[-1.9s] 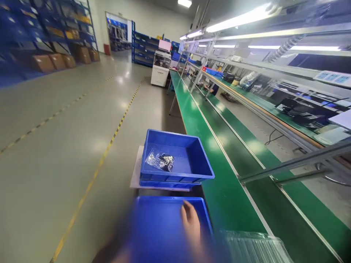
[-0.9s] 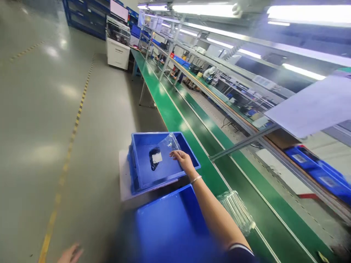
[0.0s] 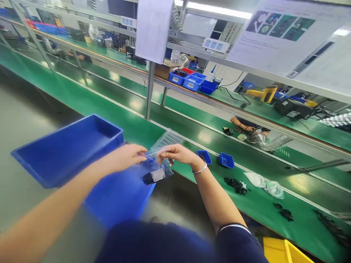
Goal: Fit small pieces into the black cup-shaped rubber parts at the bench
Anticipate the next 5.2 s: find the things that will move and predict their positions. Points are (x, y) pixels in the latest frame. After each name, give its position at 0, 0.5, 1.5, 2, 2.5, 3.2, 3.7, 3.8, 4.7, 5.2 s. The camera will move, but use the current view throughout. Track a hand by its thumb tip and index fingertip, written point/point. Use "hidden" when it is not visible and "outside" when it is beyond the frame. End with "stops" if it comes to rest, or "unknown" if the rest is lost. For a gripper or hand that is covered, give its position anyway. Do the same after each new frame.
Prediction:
clear zip bag with white label and black parts: (156, 172) (165, 179) (136, 180) (120, 185) stops
large blue plastic crate: (71, 150) (71, 150) (81, 147) (85, 132) (123, 123) (124, 122) (124, 121) (124, 121) (124, 121) (127, 122)
stack of clear plastic bags: hidden hidden hidden hidden (71, 147) (72, 160) stops
left hand: (147, 157)/(147, 157) (180, 175)/(176, 178) (45, 167)/(41, 167) (56, 148)/(57, 141) (63, 147)/(64, 147) (85, 161)/(85, 159) (76, 163)/(75, 161) (75, 161)/(74, 158) (75, 164)/(82, 162) (105, 130)/(110, 124)
right hand: (163, 155)/(157, 159) (187, 167)/(185, 171) (124, 182)/(129, 185) (83, 144)/(86, 144) (111, 129)/(113, 128) (114, 127)/(115, 129) (104, 136)/(107, 138) (98, 145)/(101, 147) (99, 144)/(103, 144) (107, 153)/(109, 159)

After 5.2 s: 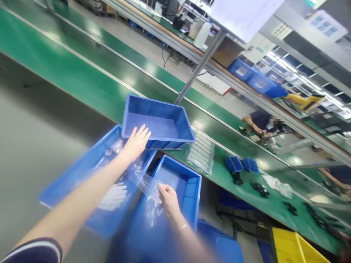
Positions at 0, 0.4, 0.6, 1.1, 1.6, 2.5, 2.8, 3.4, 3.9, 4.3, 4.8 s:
large blue plastic crate: (157, 123) (140, 130) (108, 152) (81, 159) (105, 155) stops
small clear zip bag: (146, 183) (191, 231) (201, 249) outside (235, 245) (256, 190) (249, 182) (243, 180) (248, 182) (249, 184) (251, 186)
handful of black rubber cups: (237, 178) (237, 178) (237, 178) (237, 178) (237, 178) (237, 178) (237, 178) (239, 183) (244, 182) (263, 188) (265, 190)
left hand: (145, 145)/(151, 135) (142, 159)/(138, 154) (129, 198)/(122, 198) (133, 220)/(126, 219) (235, 249)/(231, 228) (256, 193)/(253, 192) (250, 187)/(248, 185) (242, 180)/(241, 178) (247, 180)/(245, 177) unknown
right hand: (160, 185)/(161, 194) (204, 230)/(203, 242) (215, 246)/(212, 258) outside (240, 243)/(245, 251) (257, 191)/(262, 194) (252, 188)/(251, 185) (243, 185)/(243, 180) (250, 183)/(247, 179) (270, 182)/(259, 179) (269, 181)/(256, 178)

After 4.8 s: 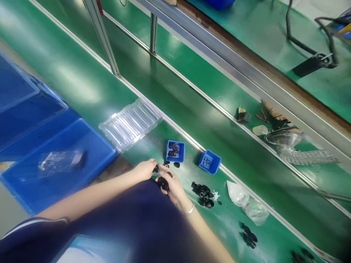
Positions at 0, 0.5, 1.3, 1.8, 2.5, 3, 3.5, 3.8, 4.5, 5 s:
small clear zip bag: (156, 173) (161, 172) (158, 167) (156, 167) (151, 163) (155, 170) (154, 169) (157, 167) (148, 167) (135, 167)
handful of black rubber cups: (163, 183) (163, 176) (156, 165) (153, 166) (149, 163) hidden hidden hidden (148, 168) (135, 167)
few black rubber cups: (174, 164) (174, 164) (174, 164) (167, 165) (165, 159) (164, 169) (158, 165) (160, 163) hidden hidden
left hand: (157, 172)/(158, 165) (157, 173)/(164, 163) (152, 168)/(160, 159) (149, 168)/(157, 160) (144, 164)/(154, 157) (151, 168)/(161, 160) (149, 169)/(161, 158) (150, 164)/(159, 162) (142, 162)/(145, 165) (125, 160)/(125, 165)
right hand: (161, 170)/(160, 164) (159, 172)/(160, 164) (172, 171)/(177, 165) (162, 166)/(165, 161) (162, 161)/(159, 157) (161, 162)/(156, 161) (156, 175)/(156, 162) (161, 173)/(157, 173) (158, 171)/(155, 169) (152, 162)/(152, 163)

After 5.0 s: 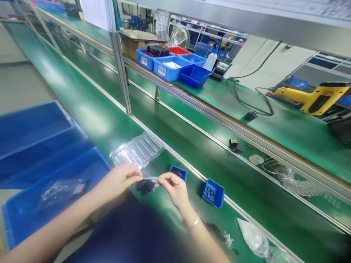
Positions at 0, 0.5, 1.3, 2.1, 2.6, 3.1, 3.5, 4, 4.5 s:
clear zip bag with white label and black parts: (65, 191) (65, 191) (65, 191) (70, 187) (83, 188) (84, 192) (86, 186) (92, 187) (90, 178)
small clear zip bag: (147, 184) (151, 181) (149, 183) (100, 162) (67, 186) (66, 191) (70, 189) (71, 188) (80, 182)
handful of black rubber cups: (145, 186) (150, 184) (148, 185) (101, 162) (67, 186) (65, 191) (69, 189) (71, 188) (79, 181)
left hand: (140, 177)/(140, 182) (144, 173)/(143, 173) (150, 172)/(150, 175) (40, 190)/(39, 188) (55, 188)/(55, 188) (66, 185)/(63, 189) (67, 183)/(63, 189) (72, 180)/(74, 181) unknown
right hand: (160, 180)/(159, 181) (163, 173)/(161, 178) (156, 173)/(153, 176) (103, 159)/(112, 159) (70, 173)/(75, 176) (62, 179)/(65, 186) (67, 179)/(70, 183) (72, 178)/(73, 181) (82, 172)/(83, 175)

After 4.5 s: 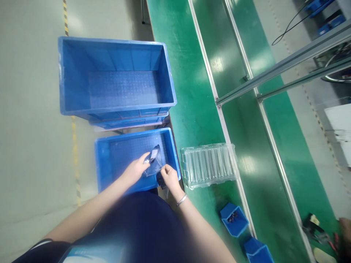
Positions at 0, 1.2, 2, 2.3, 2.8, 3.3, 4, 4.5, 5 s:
clear zip bag with white label and black parts: (153, 159) (152, 172) (157, 168) (164, 175) (173, 194) (176, 206) hidden hidden hidden
handful of black rubber cups: (161, 180) (158, 190) hidden hidden hidden hidden hidden hidden hidden
right hand: (163, 169)/(165, 174) (163, 172)/(163, 174) (162, 177)/(162, 170) (157, 181)/(153, 176) (166, 190)/(162, 186) (167, 208)/(170, 198) outside/(263, 243) outside unknown

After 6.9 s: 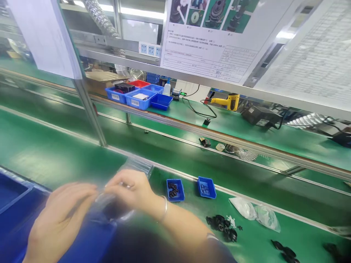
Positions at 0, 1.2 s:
clear zip bag with white label and black parts: (110, 208) (100, 209)
left hand: (93, 197)/(96, 194) (70, 214)/(73, 211)

